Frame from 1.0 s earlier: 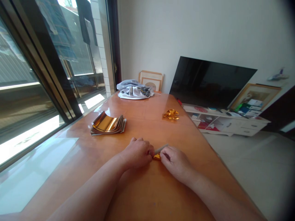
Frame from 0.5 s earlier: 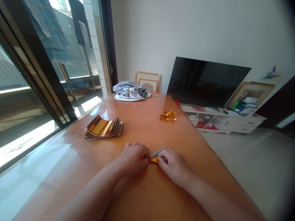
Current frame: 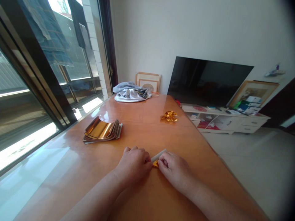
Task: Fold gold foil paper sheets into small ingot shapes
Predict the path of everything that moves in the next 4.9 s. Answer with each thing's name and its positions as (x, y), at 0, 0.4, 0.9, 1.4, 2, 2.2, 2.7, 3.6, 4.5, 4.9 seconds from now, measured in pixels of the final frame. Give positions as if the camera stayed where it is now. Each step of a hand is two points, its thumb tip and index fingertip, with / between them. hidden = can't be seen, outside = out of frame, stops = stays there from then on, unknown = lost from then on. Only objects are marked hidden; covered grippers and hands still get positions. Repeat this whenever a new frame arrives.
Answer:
folded gold foil sheet: (156, 161) (156, 160) (156, 160) (156, 161) (156, 161) (155, 162) (157, 166) (163, 160) (163, 162) (164, 161)
left hand: (149, 162)/(148, 167) (148, 161)/(147, 166) (148, 161)/(147, 166) (149, 160)/(148, 166) (150, 161)/(147, 165) (151, 163)/(145, 163) (152, 162)/(157, 165) stops
right hand: (163, 162)/(164, 166) (163, 162)/(163, 166) (163, 162)/(163, 166) (163, 162)/(163, 166) (162, 162)/(159, 164) (163, 162)/(161, 163) (162, 162)/(160, 165) (165, 174)/(157, 170) (175, 179)/(164, 174) (178, 180)/(167, 174)

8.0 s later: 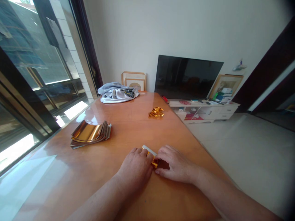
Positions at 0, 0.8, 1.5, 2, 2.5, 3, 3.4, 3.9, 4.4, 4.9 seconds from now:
left hand: (151, 165)/(151, 164) (153, 160)/(151, 166) (152, 156)/(151, 162) (152, 156)/(151, 161) (151, 155)/(152, 160) (151, 155)/(150, 160) (151, 155)/(150, 159) (151, 156)/(149, 159) (151, 155)/(152, 159) (151, 157)/(153, 158)
right hand: (159, 171)/(158, 164) (165, 165)/(161, 162) (167, 161)/(163, 161) (168, 165)/(161, 164) (166, 167)/(161, 165) (167, 167)/(161, 165) (167, 168)/(160, 165) (167, 167)/(160, 164) (165, 167)/(160, 165) (163, 167)/(157, 164)

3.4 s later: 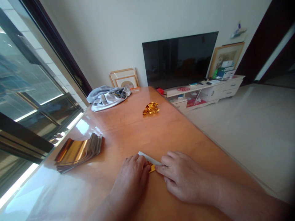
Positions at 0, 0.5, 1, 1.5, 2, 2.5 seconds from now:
folded gold foil sheet: (151, 164) (151, 164) (151, 165) (151, 168) (150, 170) (147, 169)
left hand: (148, 165)/(147, 170) (147, 166)/(147, 170) (147, 165)/(150, 169) (148, 167)/(151, 168) stops
right hand: (168, 179)/(160, 175) (167, 179)/(160, 175) (165, 178)/(160, 175) (164, 177)/(156, 175) (160, 181)/(153, 177) (154, 183)/(148, 181)

